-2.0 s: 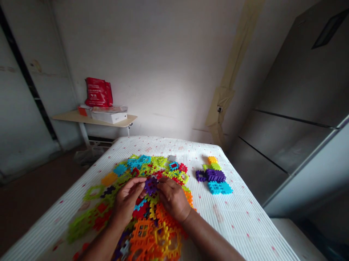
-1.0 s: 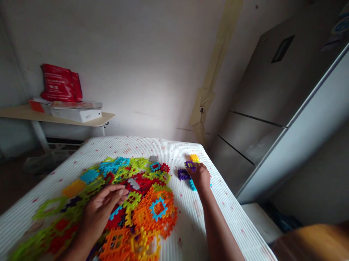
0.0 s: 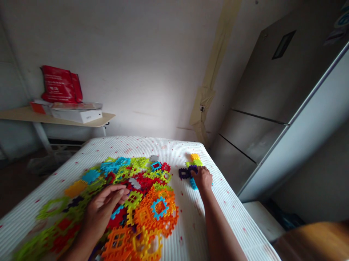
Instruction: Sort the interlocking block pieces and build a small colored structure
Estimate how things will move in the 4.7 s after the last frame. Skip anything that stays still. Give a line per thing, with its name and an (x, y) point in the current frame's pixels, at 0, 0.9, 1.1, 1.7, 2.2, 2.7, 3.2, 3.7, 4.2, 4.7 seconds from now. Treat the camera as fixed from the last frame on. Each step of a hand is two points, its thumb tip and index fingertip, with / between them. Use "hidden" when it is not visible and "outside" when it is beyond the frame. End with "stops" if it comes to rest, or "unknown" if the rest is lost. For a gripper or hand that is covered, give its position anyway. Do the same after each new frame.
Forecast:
purple square frame piece: hidden hidden hidden (130, 188) (138, 190) (150, 183) (140, 193) (136, 192) (135, 192) (159, 181)
red block piece: hidden hidden hidden (128, 193) (134, 195) (133, 187) hidden hidden hidden hidden
left hand: (125, 189)/(124, 187) (128, 197)/(131, 189) (128, 197)/(132, 187) (127, 197)/(129, 180) (129, 199)/(138, 186) (125, 196)/(132, 179) (130, 197)/(130, 204) (129, 194)/(125, 206) (128, 194)/(126, 203) (126, 193)/(130, 195)
right hand: (194, 171)/(197, 169) (181, 168)/(180, 166) (175, 170)/(173, 169) (164, 177)/(161, 176) (141, 194)/(143, 187) (160, 183)/(156, 176) (152, 191)/(142, 187) (139, 199)/(140, 185) (135, 206)/(137, 187) (158, 182)/(159, 175)

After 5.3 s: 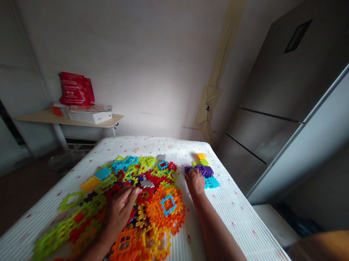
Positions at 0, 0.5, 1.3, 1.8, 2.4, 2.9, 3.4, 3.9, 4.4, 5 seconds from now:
purple square frame piece: hidden hidden hidden hidden hidden hidden (124, 182) (129, 180) (134, 191) (140, 190)
left hand: (137, 191)/(141, 193) (138, 191)/(141, 194) (138, 191)/(140, 196) (108, 171)/(116, 175) (124, 180)/(123, 183) (123, 192)/(124, 183) (126, 185)/(126, 179) (126, 179)/(123, 177) (131, 182)/(130, 191) (133, 187)/(131, 198)
right hand: (189, 174)/(190, 174) (190, 174)/(189, 174) (189, 174)/(189, 174) (176, 176)/(176, 180) (178, 175)/(177, 180) (177, 176)/(177, 180) (177, 176)/(177, 180) (174, 176)/(173, 179) (146, 200)/(141, 185) (142, 200)/(144, 185)

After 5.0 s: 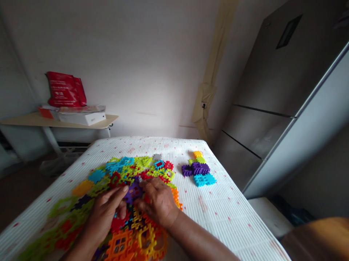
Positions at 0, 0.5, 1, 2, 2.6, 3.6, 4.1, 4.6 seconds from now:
purple square frame piece: (134, 191) (136, 190) (198, 162) (196, 166) (197, 165) (196, 165) stops
purple open block piece: hidden hidden (137, 179) (137, 179) (137, 179) (137, 179) (136, 175) (134, 169)
left hand: (127, 188)/(125, 200) (128, 188)/(124, 208) (137, 196)/(139, 192) (138, 198)/(141, 193) (126, 186)/(134, 183) (131, 186)/(138, 179) unknown
right hand: (137, 201)/(138, 185) (133, 204)/(139, 183) (198, 163)/(201, 160) (197, 167)/(200, 164) (197, 164)/(198, 160) (195, 163)/(194, 162) (194, 164)/(193, 163) (192, 164)/(190, 163)

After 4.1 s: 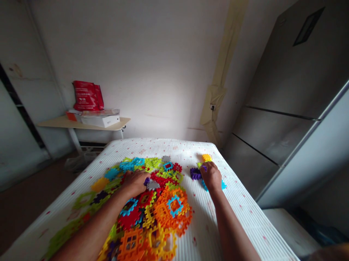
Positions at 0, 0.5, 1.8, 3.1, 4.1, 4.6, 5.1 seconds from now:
purple square frame piece: (205, 169) (202, 169) (162, 183) (150, 190) (156, 188) (189, 171) (193, 172)
purple open block piece: (147, 175) (146, 170) (143, 190) (144, 196) (148, 200) stops
right hand: (203, 167)/(202, 166) (200, 167)/(199, 166) (166, 182)/(165, 182) (146, 204)/(151, 182) (154, 197)/(153, 179) (192, 175)/(187, 168) (197, 174)/(193, 173)

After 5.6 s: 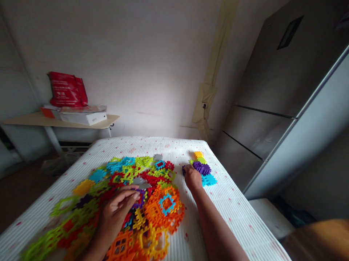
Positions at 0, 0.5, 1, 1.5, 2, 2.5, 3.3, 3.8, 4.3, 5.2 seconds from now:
yellow solid square piece: (84, 187) (84, 187) (84, 187) (84, 187) (84, 187) (84, 187) (84, 187) (88, 183) (93, 178) (153, 192)
left hand: (138, 195)/(138, 196) (138, 195)/(140, 195) (128, 190)/(133, 187) (112, 174)/(116, 171) outside/(89, 236) outside (59, 228)/(70, 216) unknown
right hand: (188, 171)/(184, 171) (188, 171)/(184, 170) (176, 173)/(171, 172) (175, 171)/(170, 171) (166, 217)/(155, 182) (165, 252)/(166, 207) (167, 210)/(159, 197) (168, 206)/(161, 197) (168, 205)/(161, 199) (151, 205)/(151, 190)

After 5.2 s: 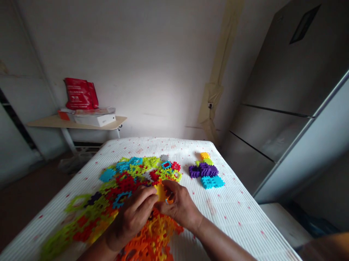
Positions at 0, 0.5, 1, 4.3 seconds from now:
yellow solid square piece: (160, 193) (158, 193) (206, 150) (204, 152)
left hand: (149, 199)/(159, 196) (153, 186)/(153, 187) (141, 201)/(142, 193) (131, 171)/(132, 171)
right hand: (159, 206)/(158, 190) (161, 208)/(156, 184) (205, 153)/(208, 150) (160, 173)/(162, 164)

